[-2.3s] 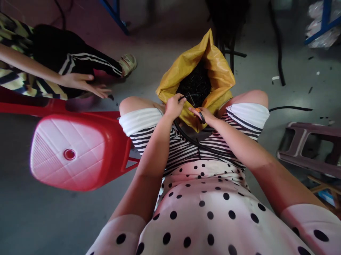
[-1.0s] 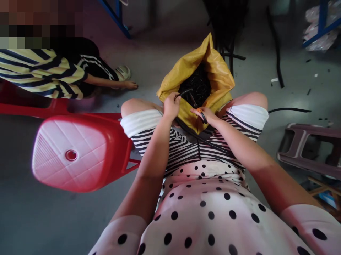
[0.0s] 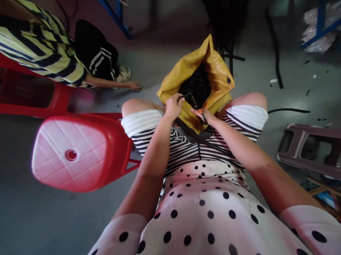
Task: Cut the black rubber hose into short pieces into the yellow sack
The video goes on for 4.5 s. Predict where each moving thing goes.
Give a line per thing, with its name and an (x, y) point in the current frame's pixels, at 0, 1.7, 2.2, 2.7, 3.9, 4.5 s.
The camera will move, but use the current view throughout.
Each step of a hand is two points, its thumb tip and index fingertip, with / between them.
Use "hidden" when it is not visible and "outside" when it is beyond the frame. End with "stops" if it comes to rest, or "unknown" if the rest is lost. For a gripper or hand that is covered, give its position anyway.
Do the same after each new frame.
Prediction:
orange-handled scissors: hidden (182, 110) (180, 107) (190, 113) (188, 112) (196, 112)
long black rubber hose: (191, 135) (180, 148) (185, 141) (196, 134) (195, 127) (204, 150)
small black hose piece: hidden (242, 101) (242, 101) (242, 101) (233, 67) (231, 73)
left hand: (182, 99)/(185, 97) (190, 102)/(182, 101) (191, 101)/(182, 99) (198, 107)/(189, 109) (193, 107)/(189, 111) (199, 107)/(198, 105)

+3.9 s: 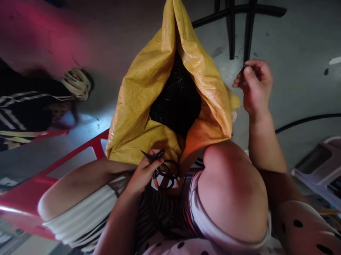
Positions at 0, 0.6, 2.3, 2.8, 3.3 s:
orange-handled scissors: (158, 169) (165, 178) (159, 186) (172, 193) (178, 194)
long black rubber hose: (155, 221) (172, 244) (180, 228) (187, 238) (189, 243)
small black hose piece: (245, 68) (225, 128) hidden hidden hidden
left hand: (165, 158)/(163, 156) (168, 172)/(167, 168) (163, 184)/(158, 182) (175, 190)/(171, 189) (180, 189)/(175, 188)
right hand: (241, 67)/(242, 67) (223, 136)/(220, 117) unknown

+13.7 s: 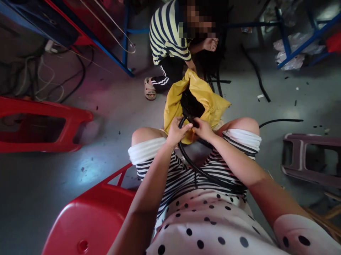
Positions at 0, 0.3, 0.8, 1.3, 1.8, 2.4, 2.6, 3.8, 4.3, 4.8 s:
orange-handled scissors: (192, 124) (194, 120) (198, 114) (202, 108) (197, 114) (193, 122) (193, 122) (191, 121) (192, 122) (191, 125)
long black rubber hose: (196, 174) (196, 171) (195, 171) (194, 166) (192, 166) stops

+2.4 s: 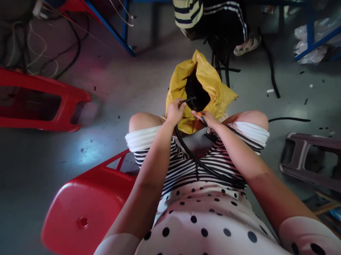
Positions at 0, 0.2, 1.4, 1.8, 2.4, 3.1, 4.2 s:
right hand: (189, 111)/(198, 120) (189, 112)/(199, 121) (187, 112)/(195, 120) (189, 111)/(198, 120) (187, 114)/(196, 122) (186, 118)/(199, 123) (188, 112)/(197, 119)

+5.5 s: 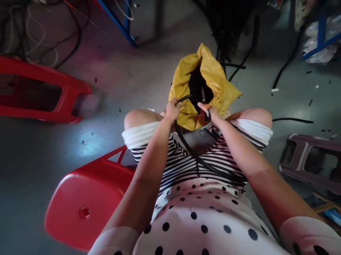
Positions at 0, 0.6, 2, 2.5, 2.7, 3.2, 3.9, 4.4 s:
orange-handled scissors: (205, 103) (198, 112) (204, 105) (197, 111) (199, 113) (208, 104) (198, 111) (198, 113)
long black rubber hose: (192, 153) (190, 156) (190, 164) (189, 156) (190, 156) (190, 164) (190, 155) (190, 155)
left hand: (181, 104)/(183, 100) (186, 106)/(188, 103) (195, 114)/(196, 114) (185, 107)/(187, 105) (185, 107)/(188, 106) (196, 115)/(197, 115) (184, 107)/(187, 103) (184, 106)/(186, 104)
right hand: (197, 102)/(204, 112) (190, 112)/(202, 119) (194, 105)/(202, 113) (189, 114)/(198, 121) (191, 114)/(202, 120) (195, 106)/(202, 107) (189, 113)/(197, 120) (189, 114)/(202, 119)

